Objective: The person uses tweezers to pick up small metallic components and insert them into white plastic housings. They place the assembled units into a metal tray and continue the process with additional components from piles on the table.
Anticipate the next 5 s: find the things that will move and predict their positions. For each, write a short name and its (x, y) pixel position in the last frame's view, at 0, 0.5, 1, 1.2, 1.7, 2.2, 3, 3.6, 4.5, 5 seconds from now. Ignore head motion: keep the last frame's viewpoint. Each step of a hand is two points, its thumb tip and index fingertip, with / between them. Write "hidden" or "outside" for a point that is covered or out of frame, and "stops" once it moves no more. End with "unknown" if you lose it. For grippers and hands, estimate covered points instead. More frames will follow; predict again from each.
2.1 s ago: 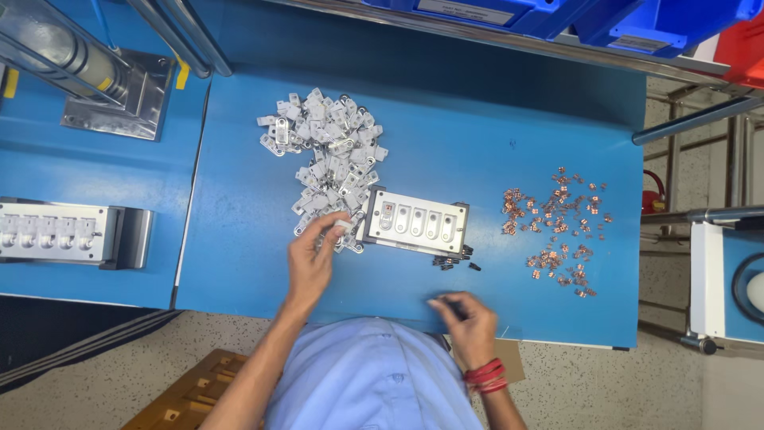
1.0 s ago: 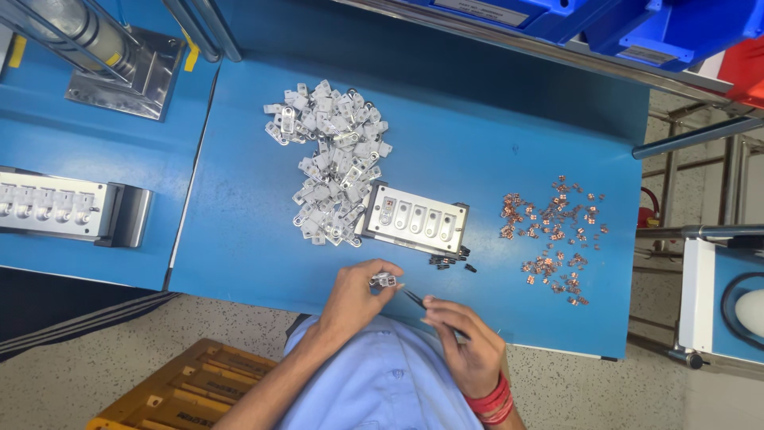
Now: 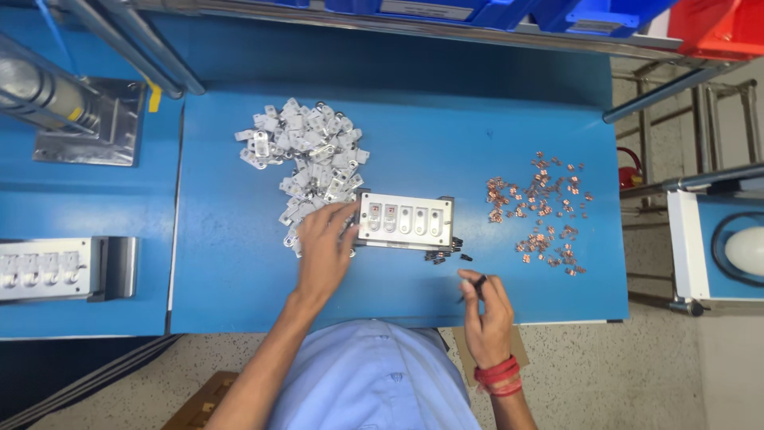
black tweezers: (473, 288) (476, 267) (436, 294) (411, 276) (411, 300) (447, 284) (449, 267) (416, 292) (429, 294) (427, 296)
white plastic housing: hidden (340, 237) (376, 276) (385, 283) (375, 281) (403, 238) (401, 214) stops
white plastic housing: hidden hidden hidden hidden hidden hidden hidden (338, 230) (389, 285) (382, 291)
left hand: (355, 229)/(355, 206) (342, 249)/(338, 228) (385, 281)/(385, 266) (382, 292)/(390, 271) (377, 286)/(384, 269) (403, 251)/(402, 231) (348, 252)/(336, 221) (341, 245)/(343, 215) (383, 293)/(396, 265) (394, 294)/(400, 275)
right hand: (465, 282)/(462, 271) (455, 266)/(466, 252) (418, 300)/(415, 289) (391, 290)/(397, 281) (416, 307)/(416, 298) (451, 295)/(453, 287) (429, 270)/(440, 254) (400, 292)/(405, 284) (404, 298)/(408, 286) (417, 300)/(416, 290)

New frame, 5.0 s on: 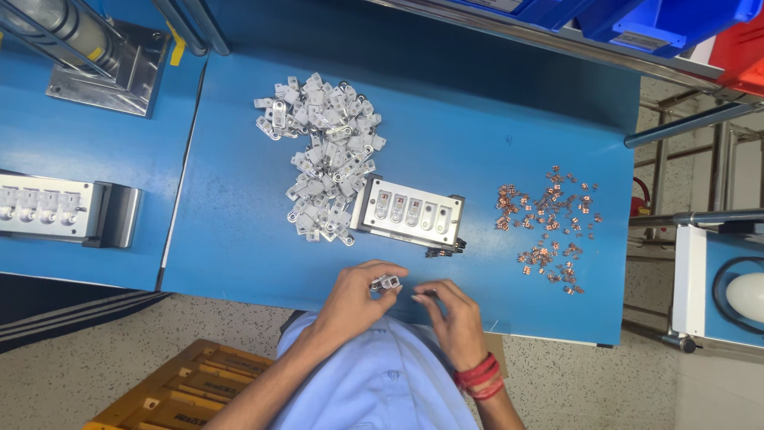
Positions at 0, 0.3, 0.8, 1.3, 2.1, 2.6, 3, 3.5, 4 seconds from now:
black tweezers: (430, 295) (419, 305) (450, 293) (473, 294) (414, 273) (417, 288) (420, 288) (414, 295) (440, 293)
white plastic housing: (386, 283) (381, 281) (424, 225) (430, 217) stops
white plastic housing: hidden hidden hidden hidden (339, 231) (360, 264) (376, 280) (386, 277) (415, 282)
left hand: (397, 288)/(406, 271) (389, 289)/(401, 269) (423, 241)/(424, 218) (434, 224)/(437, 204) (349, 244)/(338, 222) (360, 274)/(371, 253) (381, 286)/(391, 267) (390, 291)/(398, 268) (404, 315)/(415, 262)
right hand: (419, 298)/(420, 288) (424, 317)/(425, 310) (453, 307)/(459, 299) (464, 294)/(464, 281) (394, 274)/(410, 269) (395, 288)/(397, 279) (398, 289)/(398, 280) (412, 302)/(411, 295) (414, 287)/(424, 268)

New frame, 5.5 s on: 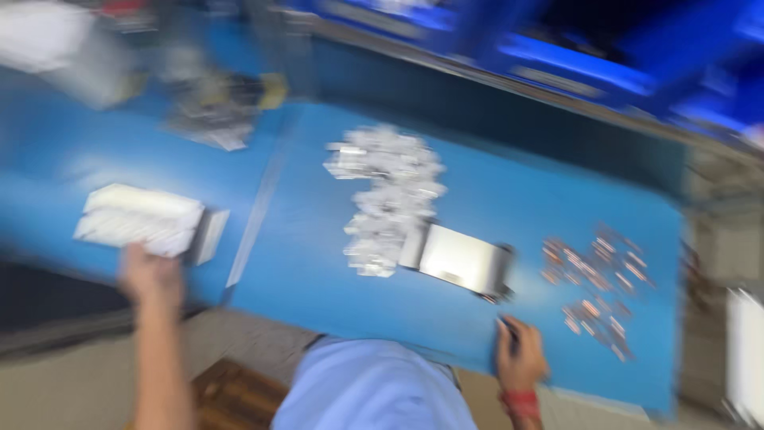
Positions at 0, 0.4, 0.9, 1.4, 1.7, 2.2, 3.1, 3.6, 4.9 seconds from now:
black tweezers: (511, 336) (532, 267) (538, 297) (544, 325) (562, 341) (546, 356) (513, 325) (514, 321) (506, 348)
five-slot metal tray: (141, 219) (178, 229) (156, 235) stops
five-slot metal tray: hidden hidden hidden (212, 184) (215, 169) (407, 244) (466, 263) stops
white plastic housing: hidden hidden hidden hidden hidden hidden hidden (394, 268) (424, 310)
left hand: (136, 239)/(146, 236) (154, 244)/(163, 231) (157, 304)/(151, 293) (261, 260)/(263, 233) (243, 179)/(256, 159) (404, 283)/(410, 230) (401, 293)/(397, 263) (396, 282)/(404, 258) (430, 322)/(431, 294)
right hand: (503, 329)/(508, 323) (530, 268)/(524, 247) (509, 266)/(514, 250) (529, 322)/(536, 317) (548, 330)/(558, 323) (534, 343)/(538, 336) (502, 323)/(512, 304) (502, 311)/(514, 300) (482, 341)/(479, 335)

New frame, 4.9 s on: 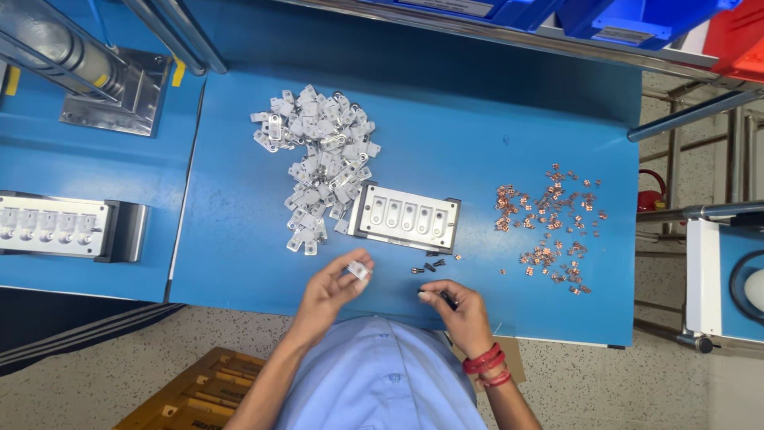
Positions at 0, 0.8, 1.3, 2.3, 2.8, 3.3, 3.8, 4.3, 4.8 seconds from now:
black tweezers: (446, 299) (403, 306) (435, 283) (415, 286) (430, 299) (409, 300) (456, 294) (422, 278) (410, 296)
white plastic housing: (358, 270) (369, 278) (372, 211) stops
white plastic housing: hidden hidden hidden (387, 280) (379, 283) (381, 280) (395, 216) stops
left hand: (363, 281)/(365, 253) (377, 283)/(382, 266) (378, 219)/(376, 196) (376, 281)/(390, 264) (384, 287)/(393, 266) (377, 293)/(394, 274) (392, 225)/(390, 196) (324, 242)/(339, 218) (347, 267)/(335, 256)
right hand: (422, 294)/(421, 289) (404, 314)/(406, 308) (428, 286)/(429, 273) (400, 285)/(400, 281) (418, 303)/(418, 294) (402, 306)/(401, 294) (444, 293)/(444, 281) (406, 281)/(419, 271) (391, 297)/(390, 287)

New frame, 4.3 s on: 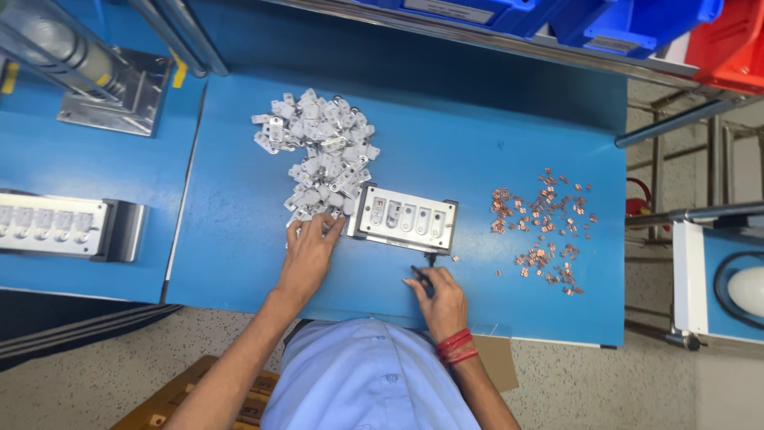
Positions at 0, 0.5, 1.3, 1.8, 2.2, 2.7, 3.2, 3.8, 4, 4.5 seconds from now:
black tweezers: (423, 278) (412, 295) (414, 303) (441, 283) (472, 299) (428, 273) (419, 279) (422, 287) (417, 302) (414, 303)
white plastic housing: hidden (348, 255) (378, 283) (407, 243) (412, 220) stops
white plastic housing: hidden hidden hidden hidden hidden (345, 212) (343, 248) (387, 289) (374, 288) (386, 279)
left hand: (326, 242)/(341, 217) (350, 266)/(339, 255) (381, 287)/(386, 270) (408, 258)/(405, 239) (415, 220)/(412, 195) (350, 220)/(352, 204) (347, 254)/(340, 240) (384, 299)/(392, 278) (382, 290)/(389, 274) (386, 287)/(403, 268)
right hand: (407, 281)/(420, 271) (393, 296)/(393, 286) (414, 310)/(416, 302) (447, 296)/(451, 286) (466, 297)/(465, 286) (407, 278)/(424, 269) (401, 290)/(409, 283) (390, 292)/(400, 283) (408, 306)/(409, 299) (413, 312)/(415, 302)

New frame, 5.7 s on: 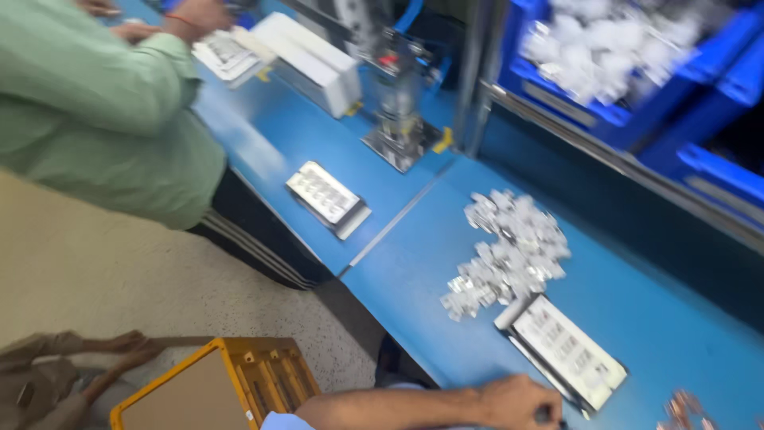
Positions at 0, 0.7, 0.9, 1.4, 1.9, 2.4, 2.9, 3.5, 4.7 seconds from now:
black tweezers: hidden (519, 410) (526, 418) outside outside outside outside outside outside
five-slot metal tray: (569, 352) (569, 352) (569, 352) (569, 352) (569, 352) (569, 352) (569, 352) (569, 352) (584, 368)
white plastic housing: hidden (482, 388) (486, 397) (524, 365) outside outside (547, 410) (563, 421) (642, 406)
left hand: (552, 429)/(549, 418) (485, 385)/(493, 386) (491, 397)/(500, 395) (524, 371)/(529, 357) outside/(597, 429) outside/(582, 429) (549, 423)/(565, 411) outside/(584, 429) (591, 382)/(589, 373)
right hand: (570, 399)/(581, 395) (499, 405)/(509, 398) (496, 407)/(508, 397) (524, 425)/(540, 422) outside outside outside outside (641, 414)/(672, 400)

